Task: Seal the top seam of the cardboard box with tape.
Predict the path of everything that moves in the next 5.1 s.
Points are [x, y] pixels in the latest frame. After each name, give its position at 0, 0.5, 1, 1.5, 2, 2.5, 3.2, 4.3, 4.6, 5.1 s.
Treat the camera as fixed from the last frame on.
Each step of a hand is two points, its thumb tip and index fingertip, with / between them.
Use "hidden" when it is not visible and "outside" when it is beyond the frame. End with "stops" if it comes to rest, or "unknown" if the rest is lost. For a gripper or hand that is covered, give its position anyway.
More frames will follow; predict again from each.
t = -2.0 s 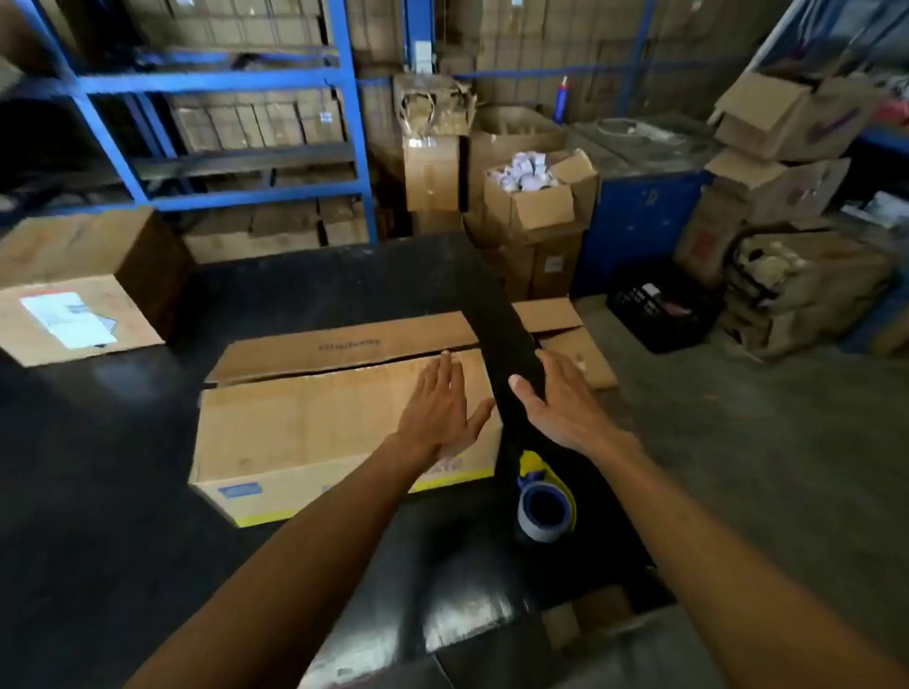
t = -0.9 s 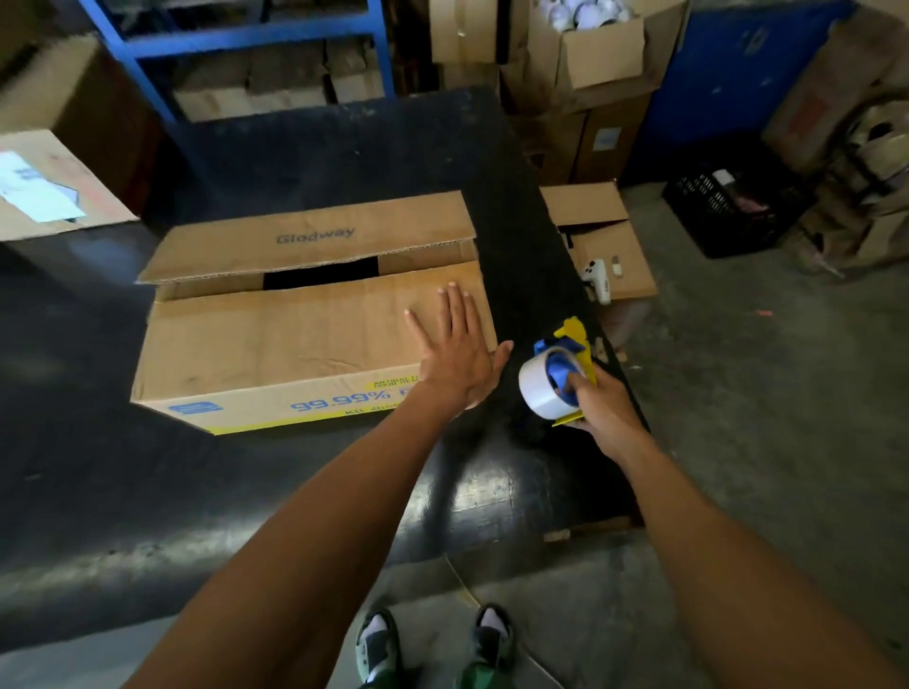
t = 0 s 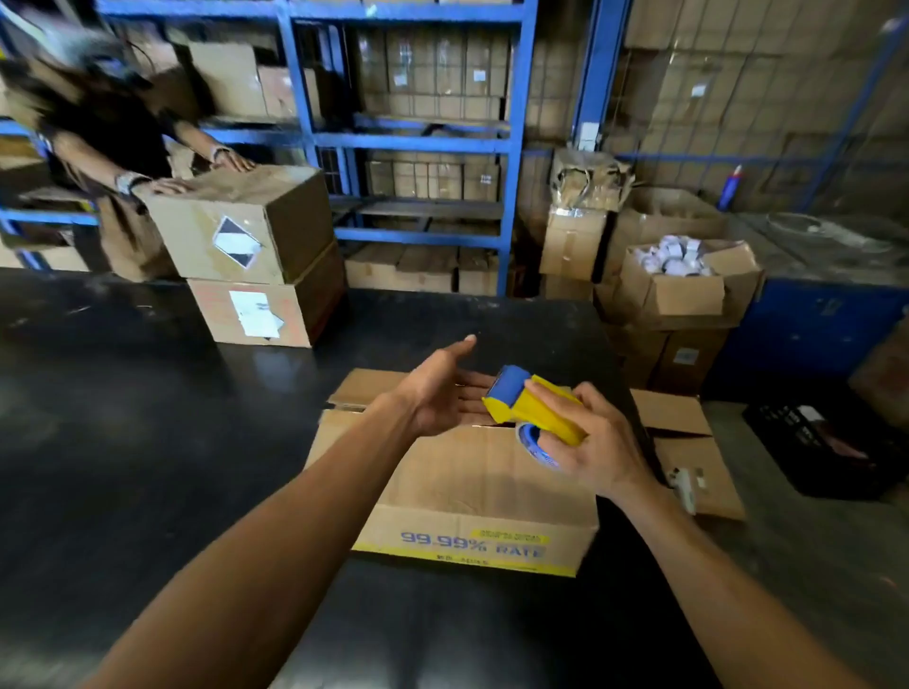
yellow and blue tape dispenser: [534, 415] [404, 351] [377, 372] [366, 396] [363, 397] [364, 398] [373, 400] [458, 414] [470, 413] [511, 418]
left hand: [479, 343]/[501, 388] [378, 343]/[389, 347] [318, 383]/[328, 381] [317, 404]/[325, 401] [325, 408]/[299, 404] [337, 417]/[331, 399] [345, 421]/[331, 401] [431, 447]/[428, 413] [434, 447]/[430, 412] [446, 449]/[432, 410]
right hand: [545, 431]/[534, 377] [430, 363]/[418, 319] [389, 387]/[385, 357] [375, 413]/[370, 391] [375, 410]/[367, 389] [375, 413]/[371, 396] [375, 412]/[363, 396] [458, 429]/[442, 410] [466, 428]/[451, 407] [502, 433]/[486, 414]

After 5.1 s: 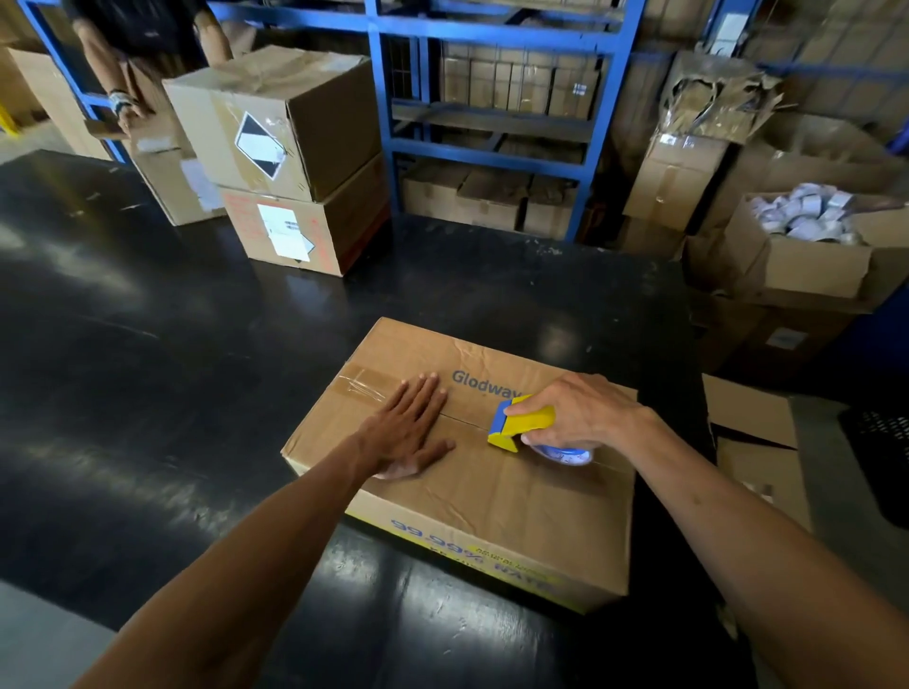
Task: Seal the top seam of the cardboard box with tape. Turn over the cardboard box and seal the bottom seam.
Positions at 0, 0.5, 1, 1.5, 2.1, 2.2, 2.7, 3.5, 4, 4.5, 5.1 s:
Glodway cardboard box: [472, 455] [472, 455] [472, 455] [472, 455] [472, 455] [472, 455] [472, 455] [472, 455] [476, 445] [486, 471] [483, 479]
yellow and blue tape dispenser: [531, 428] [531, 428] [593, 444] [596, 445] [689, 477] [699, 482] [698, 488] [714, 509] [679, 486] [527, 546] [546, 608]
left hand: [451, 436]/[445, 384] [513, 475]/[493, 403] [514, 476]/[496, 406] [578, 500]/[543, 417] [577, 501]/[545, 421] [578, 502]/[548, 422] [657, 550]/[631, 450] [645, 470]/[624, 430] [573, 543]/[599, 501] [448, 577]/[513, 576] [466, 535]/[486, 518]
right hand: [520, 435]/[506, 404] [521, 436]/[507, 404] [584, 451]/[566, 419] [587, 454]/[567, 421] [685, 490]/[655, 452] [701, 500]/[668, 458] [696, 507]/[661, 465] [711, 529]/[688, 483] [672, 472]/[681, 430] [516, 532]/[536, 479] [543, 609]/[557, 539]

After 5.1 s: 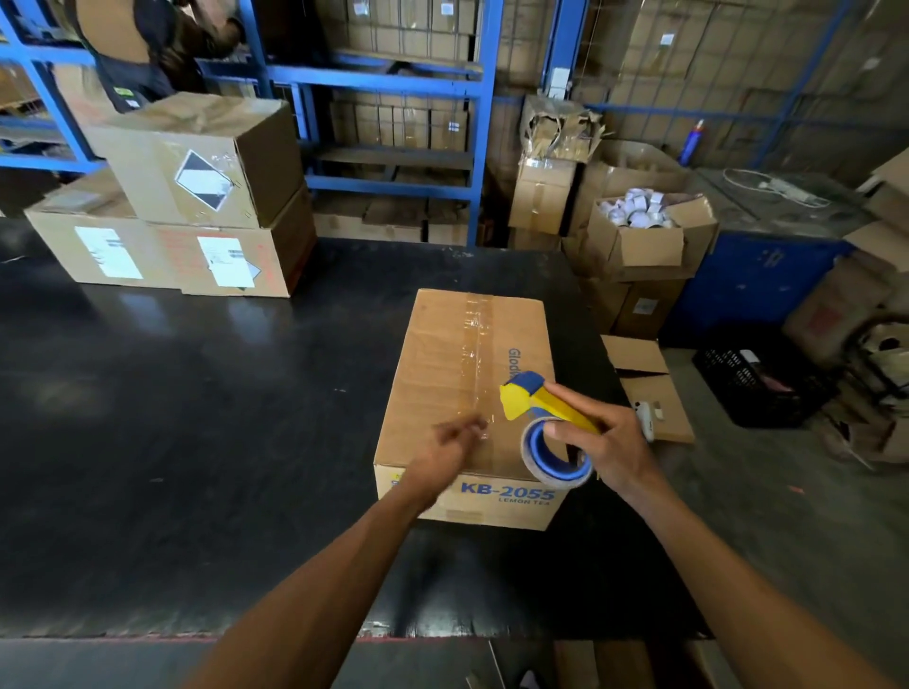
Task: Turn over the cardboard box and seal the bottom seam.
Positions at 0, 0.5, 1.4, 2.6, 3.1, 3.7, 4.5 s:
yellow and blue tape dispenser: [548, 428] [518, 444] [511, 461] [506, 474] [506, 473] [540, 477] [561, 474]
left hand: [477, 427]/[486, 418] [465, 395]/[481, 423] [377, 444]/[379, 443] [380, 458]/[375, 429] [425, 474]/[438, 435] [424, 477]/[437, 437] [485, 481]/[498, 442]
right hand: [547, 427]/[545, 387] [521, 475]/[513, 420] [516, 492]/[489, 445] [510, 502]/[487, 459] [509, 503]/[486, 465] [552, 518]/[526, 472] [580, 522]/[548, 475]

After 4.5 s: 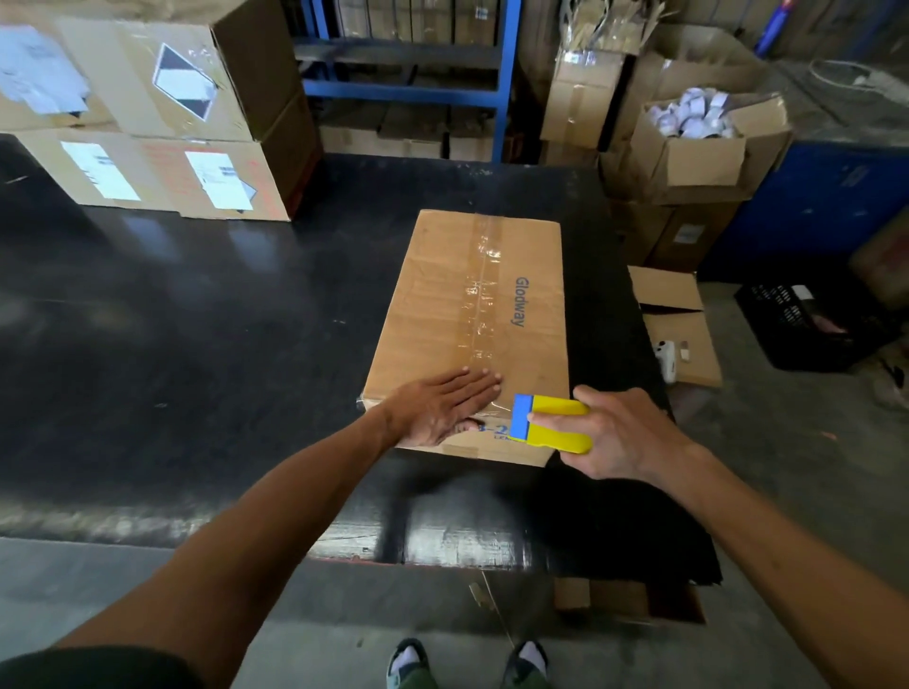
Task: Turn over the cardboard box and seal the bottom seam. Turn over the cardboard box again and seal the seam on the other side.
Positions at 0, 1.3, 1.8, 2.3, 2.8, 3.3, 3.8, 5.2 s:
Glodway cardboard box: [476, 332] [476, 332] [476, 332] [476, 332] [448, 348] [435, 344] [434, 328] [545, 330]
yellow and blue tape dispenser: [552, 423] [605, 428] [615, 417] [630, 375] [583, 346] [566, 348] [615, 333] [620, 344]
left hand: [474, 424]/[492, 384] [569, 432]/[560, 372] [572, 433]/[585, 400] [583, 408]/[541, 345] [454, 408]/[452, 375] [450, 401]/[437, 343] [494, 391]/[496, 309] [569, 407]/[568, 364]
right hand: [568, 474]/[538, 423] [625, 477]/[598, 432] [640, 468]/[616, 429] [627, 407]/[618, 367] [577, 345]/[585, 313] [556, 338]/[573, 310] [610, 318]/[628, 294] [622, 326]/[638, 302]

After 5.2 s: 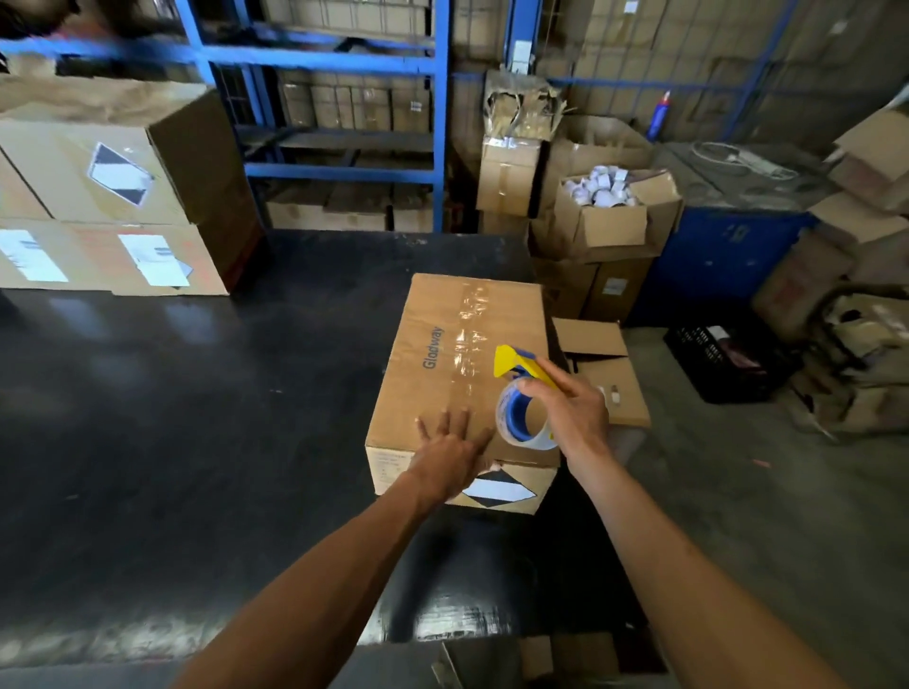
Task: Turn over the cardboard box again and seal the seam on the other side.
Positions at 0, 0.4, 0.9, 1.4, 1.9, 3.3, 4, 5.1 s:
Glodway cardboard box: [467, 386] [438, 392] stops
yellow and blue tape dispenser: [524, 396] [496, 415] [527, 423] [500, 432] [494, 442] [434, 464] [433, 465] [508, 461]
left hand: [492, 459]/[490, 418] [483, 465]/[466, 420] [421, 403]/[454, 431] [449, 407]/[459, 407] [386, 429]/[389, 424] [336, 476]/[335, 434] [389, 478]/[397, 435] [453, 473]/[463, 428]
right hand: [522, 380]/[537, 357] [490, 398]/[501, 373] [525, 433]/[535, 379] [509, 458]/[503, 402] [497, 470]/[476, 416] [444, 503]/[421, 466] [448, 511]/[423, 470] [522, 502]/[493, 464]

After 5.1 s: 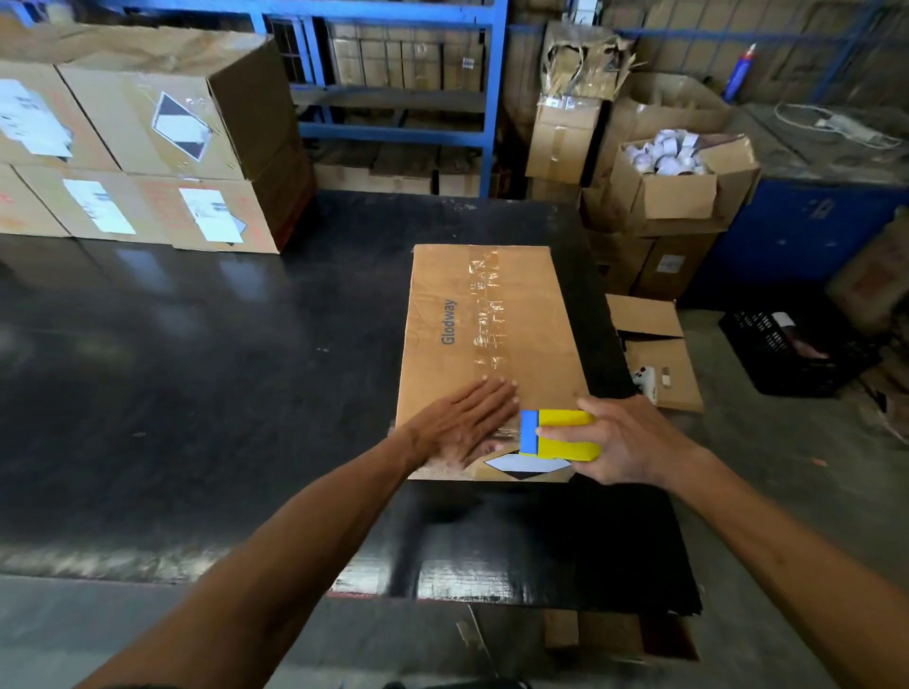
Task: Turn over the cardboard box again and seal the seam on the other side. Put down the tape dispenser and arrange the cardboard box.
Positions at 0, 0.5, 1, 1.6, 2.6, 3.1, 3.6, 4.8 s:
yellow and blue tape dispenser: [560, 435] [564, 435] [639, 440] [646, 434] [642, 446] [651, 443] [641, 470] [637, 467]
left hand: [500, 442]/[511, 397] [503, 440]/[513, 400] [503, 440]/[515, 396] [560, 439]/[568, 399] [563, 438]/[570, 399] [607, 404]/[560, 363] [601, 403]/[554, 364] [534, 444]/[513, 385]
right hand: [572, 477]/[543, 436] [575, 479]/[547, 438] [647, 478]/[612, 428] [639, 467]/[607, 431] [643, 492]/[622, 458] [627, 464]/[617, 433] [641, 460]/[640, 478] [530, 369]/[530, 345]

